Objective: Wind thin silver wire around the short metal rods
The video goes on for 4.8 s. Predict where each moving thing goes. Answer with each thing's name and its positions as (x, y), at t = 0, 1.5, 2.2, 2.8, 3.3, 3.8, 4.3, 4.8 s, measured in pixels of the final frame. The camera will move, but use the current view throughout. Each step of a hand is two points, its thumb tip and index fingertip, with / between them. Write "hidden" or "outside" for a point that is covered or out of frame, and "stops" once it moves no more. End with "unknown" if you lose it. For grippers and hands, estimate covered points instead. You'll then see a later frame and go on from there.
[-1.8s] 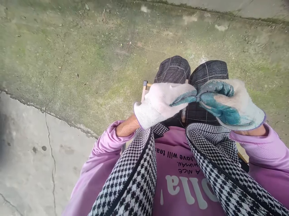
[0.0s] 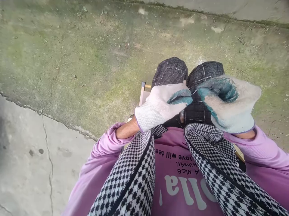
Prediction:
thin silver wire: (194, 92) (193, 90) (193, 97) (193, 104) (193, 101) (196, 99) stops
left hand: (185, 100)/(189, 97) (183, 94)/(191, 84) (185, 98)/(192, 91) (198, 106)/(181, 106) (192, 103)/(188, 103) (203, 98)/(184, 99) (202, 101)/(187, 102) (197, 99)/(193, 85)
right hand: (199, 96)/(195, 91) (199, 96)/(200, 93) (197, 97)/(201, 96) (197, 108)/(191, 107) (194, 103)/(192, 103) (197, 102)/(194, 102) (194, 105)/(193, 104) (195, 101)/(194, 98)

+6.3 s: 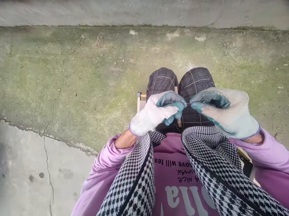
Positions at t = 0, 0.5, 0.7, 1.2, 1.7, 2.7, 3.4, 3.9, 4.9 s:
thin silver wire: (188, 104) (186, 105) (186, 105) (184, 105) (182, 104) (186, 102) (184, 104) (184, 104) (184, 102)
left hand: (194, 105)/(182, 106) (183, 107)/(180, 106) (186, 107)/(181, 107) (179, 104)/(178, 105) (178, 109)/(179, 107) (189, 103)/(180, 107) (191, 102)/(181, 107) (183, 106)/(178, 111) (174, 106)/(175, 106)
right hand: (192, 104)/(188, 104) (192, 106)/(185, 104) (191, 105)/(186, 105) (191, 107)/(181, 100) (183, 111)/(185, 110) (189, 105)/(184, 102) (187, 108)/(182, 105) (184, 110)/(184, 109) (202, 96)/(191, 89)

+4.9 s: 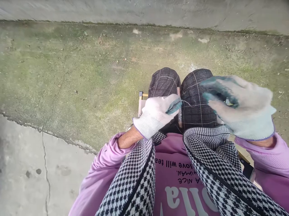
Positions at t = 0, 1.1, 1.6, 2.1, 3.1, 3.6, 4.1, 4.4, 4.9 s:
short rod wrapped in silver wire: (180, 113) (180, 113) (180, 113) (180, 113) (180, 113) (186, 124) (196, 140) (220, 132) (202, 83)
thin silver wire: (186, 102) (186, 107) (183, 107) (186, 105) (175, 81) (178, 88) (177, 90) (197, 59) (165, 43)
left hand: (176, 106)/(177, 106) (179, 110)/(182, 109) (176, 110)/(179, 108) (176, 108)/(177, 106) (170, 86)/(171, 83) (174, 92)/(174, 89) (176, 79)/(171, 77) (185, 52)/(187, 40) (179, 83)/(173, 79)
right hand: (205, 97)/(194, 89) (190, 109)/(186, 109) (190, 108)/(185, 110) (198, 105)/(190, 106) unknown

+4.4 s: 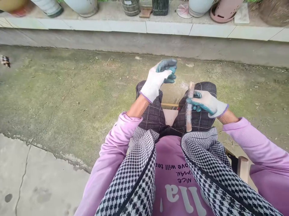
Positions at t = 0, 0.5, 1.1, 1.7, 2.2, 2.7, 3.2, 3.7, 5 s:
short rod wrapped in silver wire: (190, 106) (172, 82) hidden (167, 95) (152, 88) (148, 89) (141, 98) (162, 104) (188, 44)
thin silver wire: (182, 75) (160, 65) (175, 74) (179, 89) (175, 88) (174, 86) (170, 103) (178, 97) (182, 93)
left hand: (173, 70)/(174, 64) (171, 91)/(167, 89) (168, 103)/(160, 98) (151, 66)/(159, 89) (142, 64)/(155, 83) (143, 69)/(150, 75) (141, 69)/(145, 75) (171, 85)/(154, 81) (179, 93)/(171, 91)
right hand: (182, 102)/(189, 101) (175, 87)/(179, 87) (179, 79)/(181, 72) (191, 87)/(192, 92) (195, 92)/(195, 90) (190, 102)/(191, 99) (181, 115)/(179, 113) (186, 100)/(183, 99) (179, 91)/(186, 93)

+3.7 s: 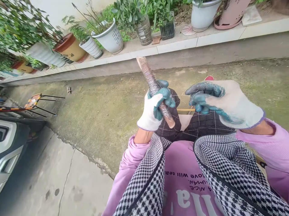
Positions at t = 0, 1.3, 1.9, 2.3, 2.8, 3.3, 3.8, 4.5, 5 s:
short rod wrapped in silver wire: (155, 92) (187, 90) (173, 91) (181, 91) (180, 91) (178, 91) (177, 92) (169, 91) (167, 91)
thin silver wire: (181, 95) (189, 94) (186, 92) (189, 102) (188, 97) (193, 105) (186, 105) (182, 96) (180, 93)
left hand: (172, 85)/(161, 86) (187, 95)/(179, 94) (184, 92)/(178, 98) (185, 97)/(177, 96) (181, 97)/(174, 93) unknown
right hand: (186, 96)/(186, 97) (186, 93)/(194, 93) (188, 86)/(189, 91) (191, 94)/(189, 96) (195, 86)/(191, 86) (185, 98)/(186, 98) (186, 100)/(180, 100) (189, 98)/(187, 98) (186, 97)/(187, 98)

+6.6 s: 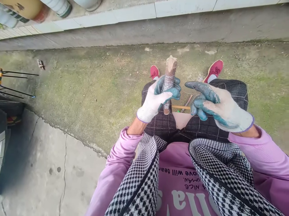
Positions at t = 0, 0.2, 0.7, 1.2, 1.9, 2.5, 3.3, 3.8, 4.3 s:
short rod wrapped in silver wire: (169, 84) (162, 80) (187, 90) (187, 94) (192, 66) (198, 67) (200, 71) (198, 100) (197, 92)
thin silver wire: (187, 93) (182, 92) hidden hidden (184, 90) (190, 93) (186, 91) (181, 105) (183, 97)
left hand: (182, 86)/(174, 83) (177, 84)/(169, 80) (177, 95)/(184, 86) (175, 97)/(179, 91) (172, 87)/(170, 74) (186, 99)/(188, 102) (173, 96)/(174, 99) unknown
right hand: (189, 102)/(182, 88) (199, 95)/(192, 86) unknown

